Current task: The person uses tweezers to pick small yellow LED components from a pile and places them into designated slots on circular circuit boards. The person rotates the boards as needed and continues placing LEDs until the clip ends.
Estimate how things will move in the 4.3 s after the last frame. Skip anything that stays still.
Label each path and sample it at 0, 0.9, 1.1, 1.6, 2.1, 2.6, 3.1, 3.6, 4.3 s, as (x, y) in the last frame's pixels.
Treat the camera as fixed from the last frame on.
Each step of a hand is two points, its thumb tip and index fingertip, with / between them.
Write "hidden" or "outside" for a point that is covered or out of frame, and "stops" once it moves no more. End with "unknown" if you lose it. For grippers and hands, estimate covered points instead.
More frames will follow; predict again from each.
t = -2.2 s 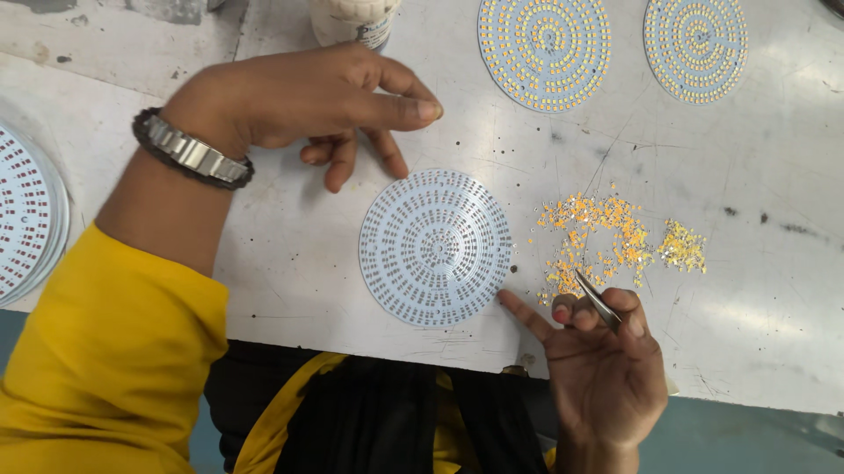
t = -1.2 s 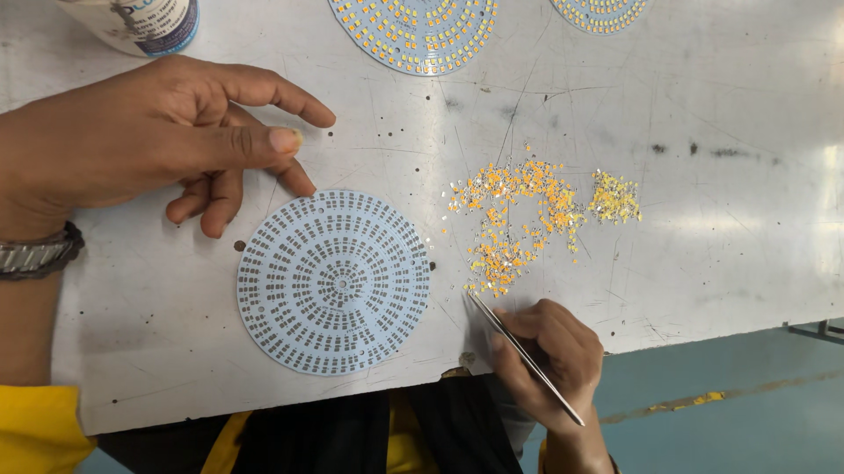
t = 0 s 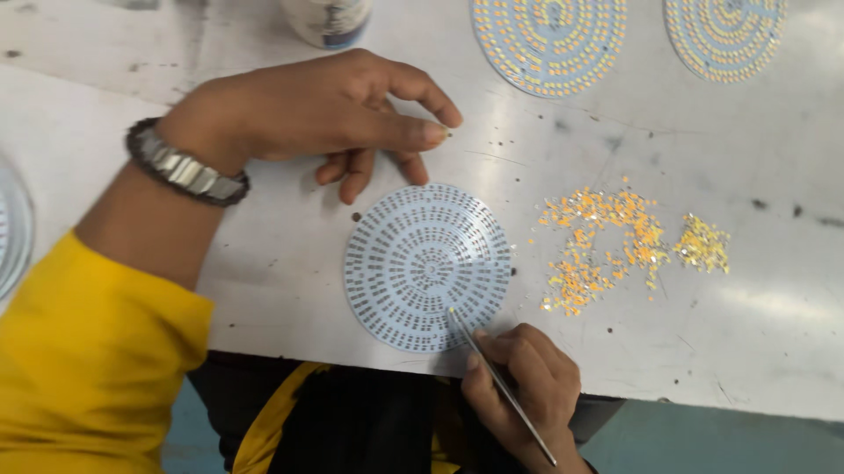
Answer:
metal tweezers: (504, 387) (574, 398) (596, 398) (582, 389) (577, 388) (582, 388) (587, 381) (563, 400) (513, 385)
tiny yellow LED chip: hidden hidden hidden hidden hidden hidden (563, 304) (515, 321) (455, 314)
left hand: (435, 141)/(450, 124) (424, 142)/(444, 126) (414, 143)/(429, 124) (396, 139)/(414, 127) (395, 139)/(418, 125) (392, 137)/(403, 129) (408, 143)/(426, 126) (426, 142)/(444, 123) (436, 140)/(449, 121)
right hand: (475, 356)/(486, 347) (533, 355)/(540, 343) (569, 359)/(577, 359) (558, 352)/(570, 357) (549, 352)/(564, 352) (558, 351)/(568, 348) (561, 346)/(571, 341) (535, 356)/(546, 359) (482, 352)/(496, 344)

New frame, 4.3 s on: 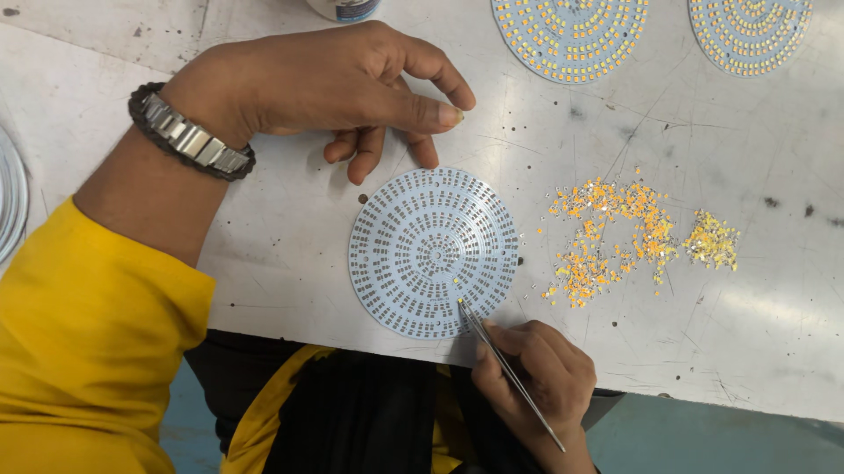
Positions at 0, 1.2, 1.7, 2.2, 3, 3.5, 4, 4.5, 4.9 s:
metal tweezers: (513, 377) (580, 387) (550, 376) (573, 362) (588, 338) (583, 312) (578, 312) (569, 320) (564, 319)
round circuit board with mostly empty pads: (433, 253) (433, 253) (433, 253) (447, 285) stops
tiny yellow LED chip: (460, 302) (468, 334) stops
tiny yellow LED chip: hidden hidden (488, 304) (501, 298) (488, 300) (477, 289) (475, 290) (469, 294) (465, 293)
left hand: (447, 122)/(459, 106) (415, 128)/(428, 109) (460, 141)/(476, 116) (486, 186)/(501, 152) (488, 182)/(502, 156) (487, 182)/(498, 156) stops
right hand: (482, 343)/(497, 335) (551, 352)/(567, 348) (519, 342)/(530, 331) (530, 333)/(545, 317) (540, 327)/(542, 305) (540, 318)/(530, 284) (542, 327)/(527, 289) (529, 323)/(518, 293) (527, 326)/(513, 292)

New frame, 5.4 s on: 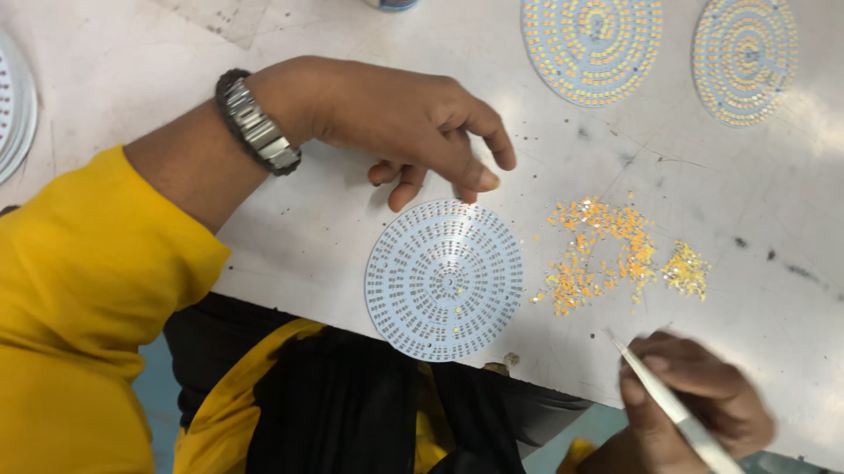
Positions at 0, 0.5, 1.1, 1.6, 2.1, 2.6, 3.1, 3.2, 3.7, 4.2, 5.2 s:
metal tweezers: (677, 411) (597, 429) (563, 423) (531, 361) (611, 409) (591, 417) (589, 406) (590, 411) (575, 426) (513, 387) (541, 412)
tiny yellow LED chip: hidden hidden hidden (499, 316) (491, 308) (491, 308) (491, 308) (491, 308) (491, 308) (485, 307) (518, 331)
left hand: (483, 190)/(499, 165) (469, 196)/(482, 162) (458, 194)/(469, 163) (449, 190)/(470, 164) (459, 185)/(487, 162) (462, 183)/(485, 156) (461, 182)/(486, 155) (461, 182)/(486, 155) (459, 186)/(487, 163) (462, 186)/(487, 162) (445, 182)/(469, 156)
right hand: (620, 376)/(643, 354) (580, 417)/(588, 356) (540, 396)/(554, 375) (572, 395)/(573, 383) (616, 404)/(630, 410) (572, 404)/(594, 407) (578, 411)/(581, 382) (574, 404)/(573, 378) (556, 406)/(565, 390) (500, 362)/(516, 360) (531, 384)/(545, 386)

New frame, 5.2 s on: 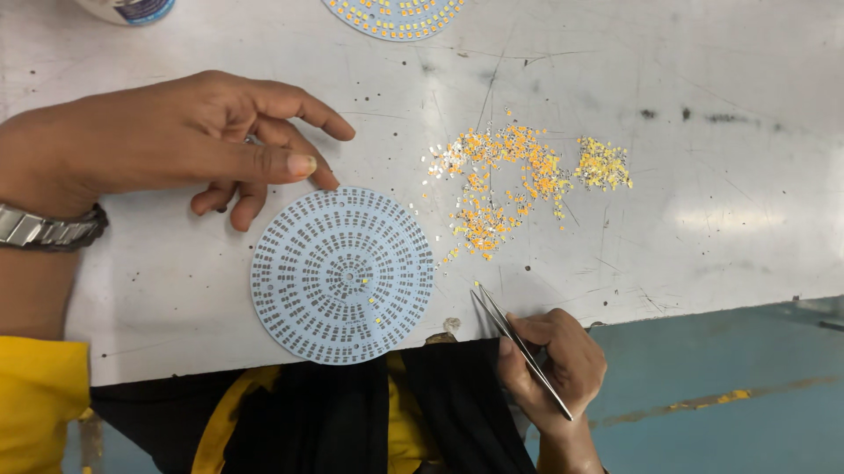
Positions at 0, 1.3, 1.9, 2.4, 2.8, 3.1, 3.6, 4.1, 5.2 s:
metal tweezers: (524, 352) (461, 407) (443, 402) (516, 354) (515, 332) (519, 337) (516, 339) (518, 346) (499, 295)
tiny yellow LED chip: (476, 283) (404, 340) (391, 334) stops
tiny orange-yellow LED chip: hidden hidden hidden hidden hidden (468, 272) (468, 272) (468, 272) (407, 275)
left hand: (312, 168)/(345, 132) (326, 162)/(357, 127) (325, 159)/(357, 124) (316, 167)/(349, 129) (287, 169)/(316, 135) (277, 167)/(315, 133) (273, 167)/(314, 133) (274, 168)/(315, 133) (303, 162)/(348, 116)
right hand: (505, 329)/(520, 325) (442, 383)/(452, 375) (427, 377)/(439, 376) (499, 328)/(510, 323) (497, 313)/(510, 307) (500, 317)/(515, 311) (493, 319)/(510, 311) (492, 328)/(507, 320) (475, 296)/(474, 279)

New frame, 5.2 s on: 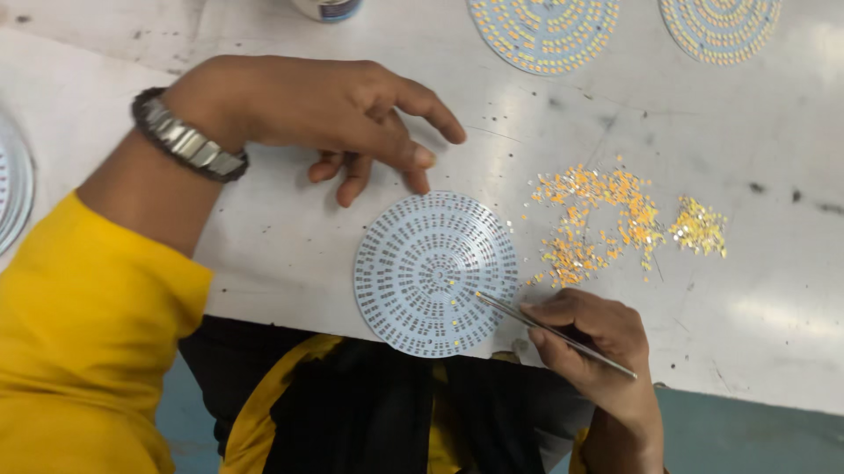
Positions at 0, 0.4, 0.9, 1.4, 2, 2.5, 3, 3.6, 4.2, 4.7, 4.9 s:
metal tweezers: (557, 334) (577, 312) (561, 295) (577, 302) (575, 379) (574, 355) (571, 357) (570, 355) (574, 364) stops
tiny orange-yellow LED chip: (475, 292) (482, 281) (458, 275) stops
left hand: (417, 166)/(457, 133) (434, 168)/(461, 133) (442, 163)/(464, 131) (441, 165)/(463, 132) (420, 171)/(443, 136) (410, 173)/(433, 137) (408, 173)/(434, 137) (403, 170)/(435, 137) (403, 170)/(433, 134) (410, 173)/(431, 137) (410, 173)/(424, 137)
right hand: (531, 329)/(534, 312) (547, 311)/(545, 289) (537, 306)/(526, 277) (558, 313)/(553, 287) (550, 363)/(559, 347) (555, 332)/(566, 328) (548, 340)/(560, 331) (550, 344)/(560, 329) (547, 342)/(559, 334) (545, 345)/(558, 336) (551, 340)/(564, 336)

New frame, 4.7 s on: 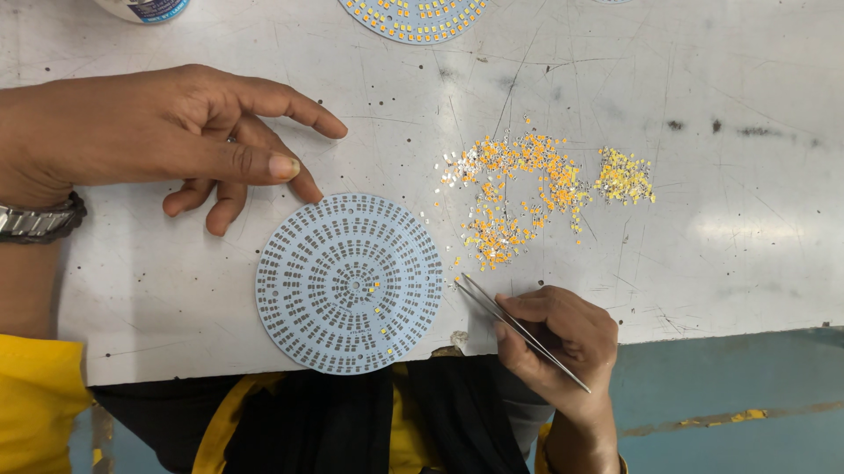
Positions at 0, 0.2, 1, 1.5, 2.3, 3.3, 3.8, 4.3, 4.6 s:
metal tweezers: (525, 334) (530, 332) (522, 343) (467, 368) (520, 325) (528, 349) (454, 395) (505, 353) (497, 270)
tiny orange-yellow LED chip: (459, 279) (463, 275) (449, 287) (397, 306) (383, 312) stops
tiny orange-yellow LED chip: hidden hidden hidden hidden (462, 260) (463, 281) (406, 321) (394, 324) (394, 324)
left hand: (309, 173)/(337, 127) (311, 173)/(331, 128) (302, 166)/(346, 123) (313, 164)/(361, 114) (324, 171)/(350, 127) (310, 166)/(355, 118) (314, 162)/(354, 116) (316, 168)/(358, 124) (315, 170)/(354, 126)
right hand: (498, 320)/(510, 308) (502, 314)/(515, 307) (495, 326)/(507, 317) (444, 350)/(458, 339) (501, 307)/(509, 295) (504, 323)/(516, 319) (435, 374)/(446, 363) (483, 323)/(490, 315) (479, 256)/(486, 242)

